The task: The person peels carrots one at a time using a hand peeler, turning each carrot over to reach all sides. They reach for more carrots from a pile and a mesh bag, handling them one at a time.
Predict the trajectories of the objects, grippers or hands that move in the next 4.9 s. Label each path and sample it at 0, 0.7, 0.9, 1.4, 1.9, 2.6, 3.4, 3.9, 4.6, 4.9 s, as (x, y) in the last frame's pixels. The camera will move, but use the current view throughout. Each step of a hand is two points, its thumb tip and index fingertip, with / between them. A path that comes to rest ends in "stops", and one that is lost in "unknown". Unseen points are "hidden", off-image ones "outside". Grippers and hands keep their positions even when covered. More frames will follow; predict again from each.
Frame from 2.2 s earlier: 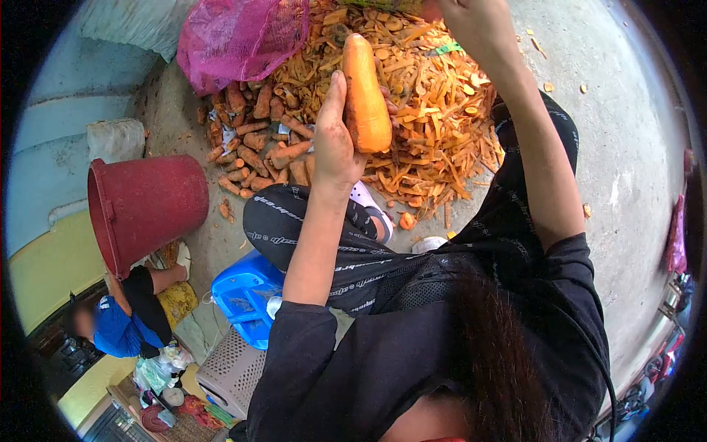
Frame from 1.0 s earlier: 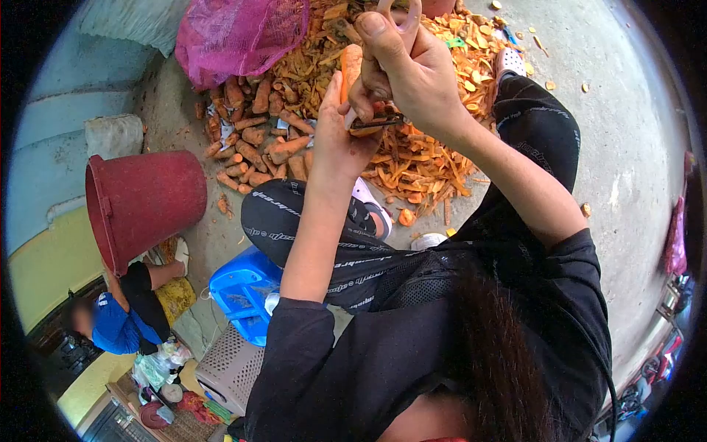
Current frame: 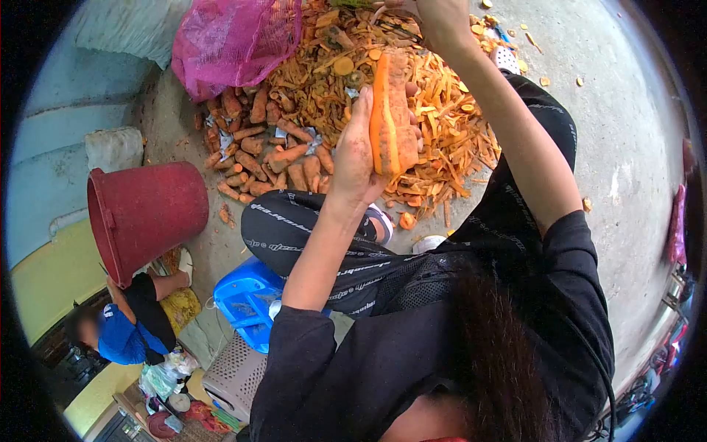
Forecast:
large peeled carrot: (392, 114) (350, 101) (347, 95) (345, 103) (350, 101) (372, 103) (346, 83) (386, 109) (391, 114) (384, 111)
pink Y-shaped peeler: (398, 15) (384, 66) (378, 89) (380, 75) (371, 91) (399, 46) (370, 106) (393, 29) (384, 58) (384, 64)
left hand: (357, 88)/(402, 88) (325, 83)/(353, 76) (332, 90)/(349, 82) (317, 84)/(340, 74) (319, 89)/(348, 78) (340, 83)/(368, 78) (332, 88)/(354, 83) (357, 91)/(388, 89) (358, 94)/(386, 91) (354, 95)/(383, 94)
right hand: outside outside/(411, 4) (373, 30)/(370, 67) outside/(385, 31) (364, 8)/(366, 43) outside (357, 21)/(360, 65) outside outside/(373, 12) outside

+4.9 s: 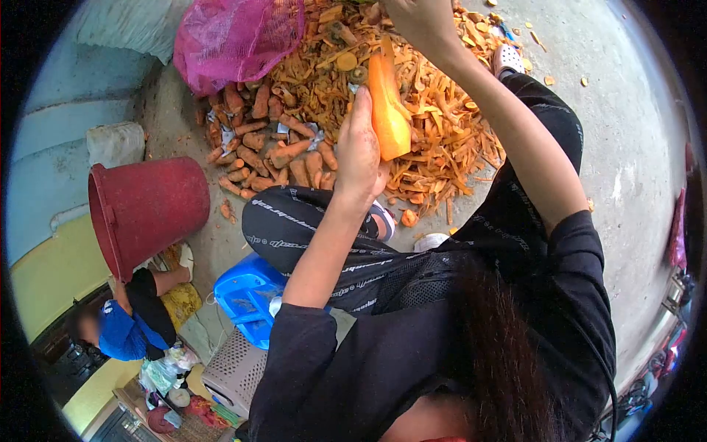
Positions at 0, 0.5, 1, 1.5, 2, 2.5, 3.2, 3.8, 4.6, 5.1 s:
large peeled carrot: (388, 107) (365, 100) (349, 102) (365, 103) (381, 112) (367, 102) (372, 102) (355, 96) (393, 115) (363, 100)
pink Y-shaped peeler: (389, 59) (389, 69) (390, 81) (394, 42) (384, 74) hidden hidden (378, 93) (388, 42) (459, 26)
left hand: (358, 91)/(387, 90) (338, 83)/(364, 77) (330, 77)/(351, 68) (323, 82)/(366, 70) (346, 84)/(372, 71) (335, 82)/(370, 68) (343, 83)/(378, 77) (316, 85)/(355, 73) (365, 94)/(396, 85) (335, 85)/(364, 73)
right hand: outside outside (386, 5)/(387, 51) outside outside/(367, 26) outside outside (371, 17)/(373, 60) outside outside

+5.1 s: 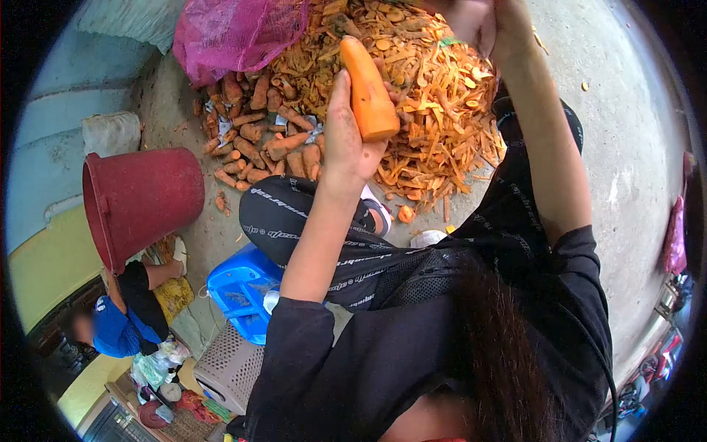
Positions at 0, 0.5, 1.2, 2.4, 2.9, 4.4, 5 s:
large peeled carrot: (369, 91) (376, 93) (375, 87) (356, 86) (357, 88) (364, 86) (390, 95)
pink Y-shaped peeler: (473, 22) (398, 88) (378, 28) (393, 86) (403, 62) (394, 85) hidden
left hand: (341, 75)/(371, 64) (351, 80)/(374, 73) (346, 72)/(373, 64) (327, 73)/(376, 76) (322, 68)/(354, 53) (333, 70)/(380, 69) (363, 75)/(392, 67)
right hand: outside outside/(385, 35) (349, 60)/(362, 16) outside/(394, 13) outside outside/(384, 19) outside

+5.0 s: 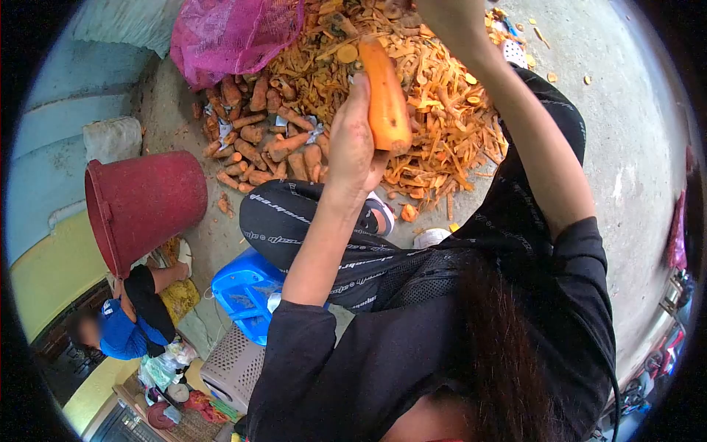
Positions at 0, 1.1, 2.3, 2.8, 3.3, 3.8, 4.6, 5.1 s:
large peeled carrot: (386, 97) (334, 91) (352, 90) (357, 93) (389, 110) (378, 96) (383, 99) (389, 94)
pink Y-shaped peeler: hidden (430, 56) (381, 94) (389, 78) (387, 50) (382, 25) (411, 50) (421, 24)
left hand: (357, 78)/(387, 68) (298, 72)/(336, 58) (314, 77)/(353, 67) (329, 70)/(356, 61) (351, 76)/(384, 65) (345, 71)/(371, 62) (413, 102)/(400, 98) (417, 104)/(398, 102)
right hand: outside outside outside/(390, 32) outside/(393, 18) outside (350, 50)/(370, 32) outside outside

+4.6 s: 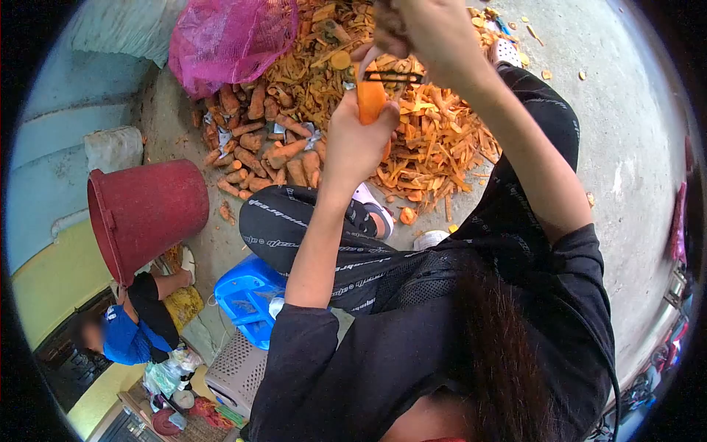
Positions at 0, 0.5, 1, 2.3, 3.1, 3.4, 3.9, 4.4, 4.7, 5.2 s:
large peeled carrot: (372, 104) (378, 100) (354, 102) (335, 97) (363, 79) (362, 85) (374, 96) (376, 105) (377, 104) (378, 96)
pink Y-shaped peeler: (393, 55) (404, 29) (437, 7) (424, 10) (388, 64) stops
green-handled knife: hidden hidden hidden hidden hidden (434, 28) (416, 30) (392, 92) (390, 95) (393, 68)
left hand: (400, 106)/(389, 103) (405, 108)/(387, 106) (337, 80)/(370, 72) (318, 75)/(328, 77) (375, 71)/(366, 72) (374, 78)/(368, 82) (381, 103)/(365, 103) (382, 115)/(365, 115) (384, 114)/(367, 115) (394, 96)/(384, 103)
right hand: outside/(393, 5) outside outside (410, 14)/(421, 15) (446, 42)/(434, 28) (448, 37)/(448, 36) (424, 41)/(435, 37) (406, 106)/(423, 108) (403, 111)/(423, 111) (408, 106)/(415, 101)

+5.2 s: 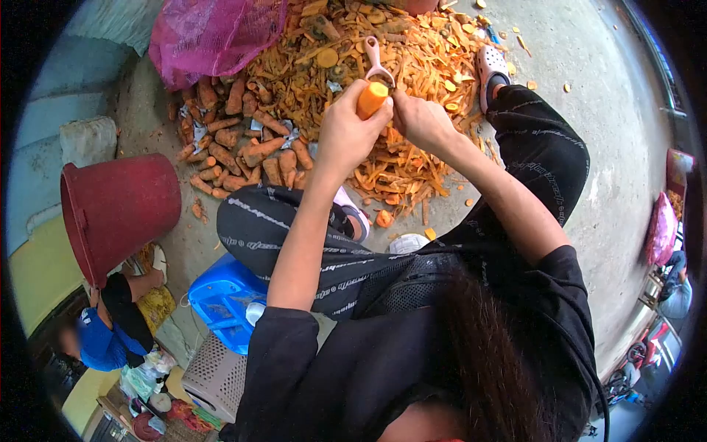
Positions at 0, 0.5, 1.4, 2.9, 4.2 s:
large peeled carrot: (371, 102) (376, 106) (403, 144) hidden hidden
pink Y-shaped peeler: (377, 65) (377, 65) (377, 65) (375, 61) (373, 88)
green-handled knife: (391, 74) (393, 52) (392, 50) hidden (413, 54)
left hand: (388, 103)/(377, 109) (390, 105)/(372, 106) (295, 77)/(314, 87) (215, 131)/(207, 133) (197, 110)/(214, 109)
right hand: (397, 112)/(404, 106) (402, 60)/(411, 39) (425, 147)/(436, 135) (360, 59)/(378, 42) (415, 65)/(410, 41)

